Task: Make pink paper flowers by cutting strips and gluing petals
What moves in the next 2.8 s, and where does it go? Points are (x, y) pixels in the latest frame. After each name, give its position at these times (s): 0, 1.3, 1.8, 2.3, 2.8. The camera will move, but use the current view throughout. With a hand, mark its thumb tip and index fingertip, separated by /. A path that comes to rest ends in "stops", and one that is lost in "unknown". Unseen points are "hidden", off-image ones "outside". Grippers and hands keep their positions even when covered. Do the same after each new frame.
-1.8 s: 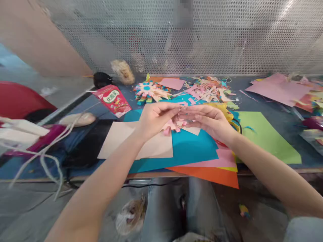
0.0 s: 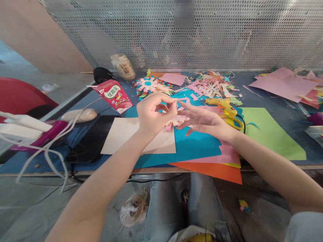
left hand: (175, 101)/(175, 104) (196, 117)/(194, 120) (195, 114)/(193, 115) (194, 115)/(186, 111) (183, 100)/(189, 97)
right hand: (193, 129)/(180, 103) (195, 118)/(187, 114) (201, 113)/(193, 112) (195, 116)/(192, 117) (202, 109)/(198, 108)

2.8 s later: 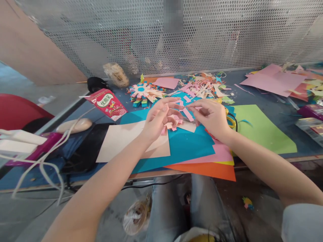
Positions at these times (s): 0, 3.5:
right hand: (191, 110)/(187, 110) (186, 135)/(192, 131)

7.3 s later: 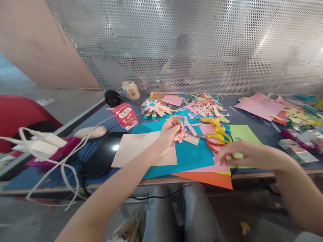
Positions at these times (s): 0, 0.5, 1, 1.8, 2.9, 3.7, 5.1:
left hand: (184, 128)/(183, 119) (185, 128)/(180, 118) (186, 124)/(182, 120) (233, 172)/(237, 169) (280, 193)/(271, 187) (219, 146)/(224, 143) (234, 145)/(215, 104)
right hand: (226, 161)/(219, 162) (219, 157)/(232, 159) (288, 181)/(284, 189) (252, 181)/(230, 172) (305, 179)/(298, 167) (274, 162)/(264, 153) (256, 185)/(254, 157)

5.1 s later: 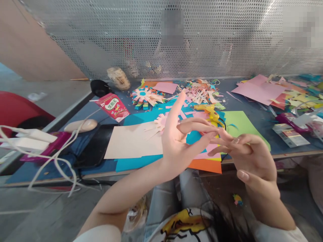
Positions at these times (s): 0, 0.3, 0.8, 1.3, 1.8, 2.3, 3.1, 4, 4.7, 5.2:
yellow hot glue gun: (209, 110) (209, 110) (209, 110) (209, 110) (209, 110) (209, 110) (209, 110) (209, 108) (202, 87) (199, 86)
pink paper strip: (171, 107) (171, 107) (171, 107) (171, 107) (171, 107) (171, 107) (171, 107) (171, 100) (174, 101) (176, 102)
left hand: (218, 134)/(195, 88) (223, 139)/(202, 95) (217, 134)/(208, 96) (223, 143)/(220, 99) (222, 146)/(218, 117) (214, 181)/(225, 183) (195, 152)/(205, 134) (168, 105)/(169, 101) (174, 106)/(174, 108) (175, 108)/(175, 110)
right hand: (237, 173)/(238, 146) (231, 169)/(241, 144) (243, 168)/(243, 144) (238, 170)/(242, 152) (252, 176)/(253, 157) (212, 123)/(210, 123) (185, 117)/(192, 119) (201, 112)/(212, 110) (201, 98)/(208, 92) (199, 98)/(203, 94)

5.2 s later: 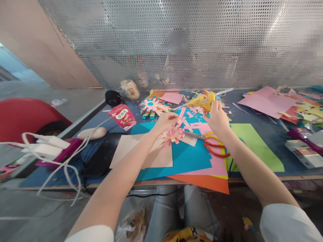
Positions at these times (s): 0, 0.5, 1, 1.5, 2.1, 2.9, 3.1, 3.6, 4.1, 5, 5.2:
yellow hot glue gun: (204, 101) (203, 101) (203, 101) (205, 103) (216, 118) stops
pink paper strip: (181, 114) (181, 115) (180, 114) (183, 112) (167, 108) (163, 110) (164, 112) (164, 110) (162, 106) (156, 107) (155, 106)
left hand: (181, 119)/(180, 121) (181, 119)/(180, 121) (180, 118)/(180, 120) (182, 118)/(182, 119) (164, 111)/(166, 109) (161, 111)/(162, 112) (163, 113)/(163, 116) (161, 110)/(163, 112) (158, 107)/(160, 108) (158, 109)/(155, 109) (156, 107)/(152, 107)
right hand: (204, 111)/(208, 107) (205, 111)/(207, 106) (205, 111)/(207, 106) (207, 112)/(208, 106) (191, 123)/(196, 119) (192, 127)/(193, 123) (178, 132)/(185, 127) (177, 133)/(180, 125) (178, 128)/(178, 121) (179, 127)/(180, 118) (178, 128)/(178, 118)

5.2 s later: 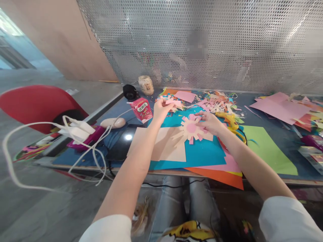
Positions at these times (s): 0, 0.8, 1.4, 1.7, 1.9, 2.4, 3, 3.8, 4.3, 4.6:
pink paper flower: (192, 128) (208, 119) (209, 118) (209, 118) (209, 118) (208, 117) (211, 117) (210, 115) stops
pink paper strip: (174, 102) (188, 104) (190, 107) (190, 107) (190, 107) (193, 112) (196, 117) (196, 130) hidden hidden
left hand: (174, 104)/(170, 103) (196, 108)/(194, 109) (198, 110)/(197, 111) (199, 111)/(197, 112) (200, 110)/(198, 112) (202, 118)/(199, 112) (201, 119)/(202, 118) (202, 125)/(207, 122) (198, 126)/(204, 125) (198, 125)/(205, 123)
right hand: (195, 124)/(195, 116) (214, 118)/(217, 110) (215, 117)/(218, 109) (215, 117)/(218, 109) (215, 116)/(218, 110) (214, 117)/(218, 111) (216, 118)/(220, 118) (217, 122)/(223, 127) (218, 120)/(223, 125) (219, 119)/(222, 124)

